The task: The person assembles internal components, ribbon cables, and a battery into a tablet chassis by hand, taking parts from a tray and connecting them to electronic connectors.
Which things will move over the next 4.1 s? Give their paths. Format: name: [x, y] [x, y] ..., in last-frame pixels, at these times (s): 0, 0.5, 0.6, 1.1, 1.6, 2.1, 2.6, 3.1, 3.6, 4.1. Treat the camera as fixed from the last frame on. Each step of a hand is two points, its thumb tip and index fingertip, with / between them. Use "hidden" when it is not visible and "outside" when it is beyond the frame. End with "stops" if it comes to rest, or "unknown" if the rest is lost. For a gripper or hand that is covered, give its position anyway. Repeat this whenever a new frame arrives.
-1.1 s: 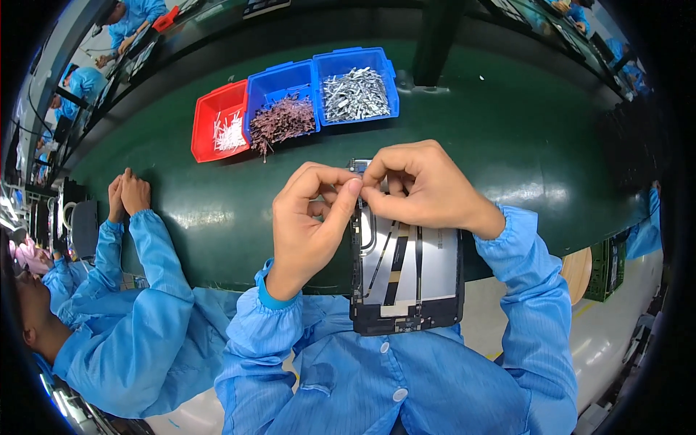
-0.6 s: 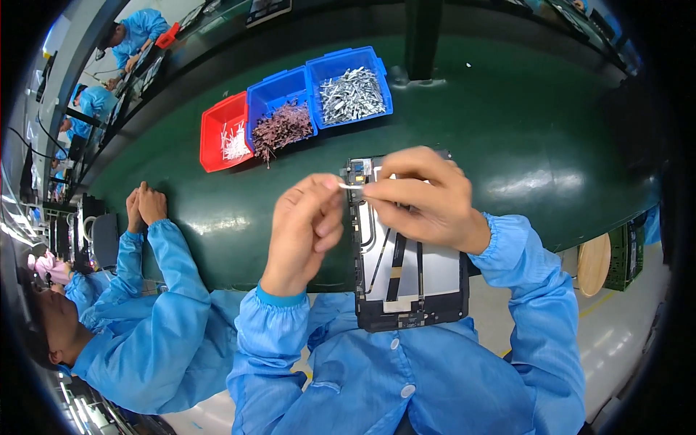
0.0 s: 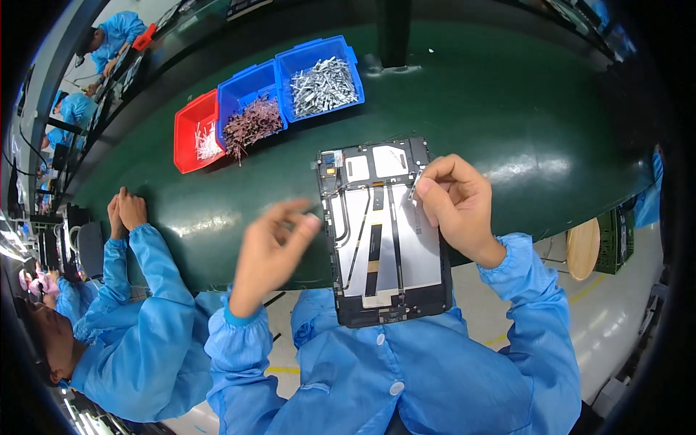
black tablet chassis with silver panel: [383, 233] [354, 239] [348, 245] [317, 117] [331, 121] [331, 127] [342, 133] stops
small white button flex strip: [415, 187] [409, 191] [401, 182] [416, 181] [372, 209] [363, 216] [370, 218] [375, 219] [366, 213] [367, 214]
left hand: [314, 224]/[304, 207] [302, 225]/[299, 209] [295, 221]/[316, 217] [341, 187]/[338, 168] [354, 191]/[325, 134] [352, 194]/[319, 135] [354, 190]/[325, 132] [351, 193]/[326, 139] [350, 201]/[343, 193] [356, 210]/[343, 199]
right hand: [419, 187]/[420, 183] [415, 191]/[419, 191] [407, 177]/[410, 176] [428, 167]/[425, 155] [387, 208]/[397, 204] [376, 214]/[386, 209] [381, 207]/[394, 206] [383, 184]/[382, 188] [380, 209]/[365, 132] [384, 251]/[389, 156]

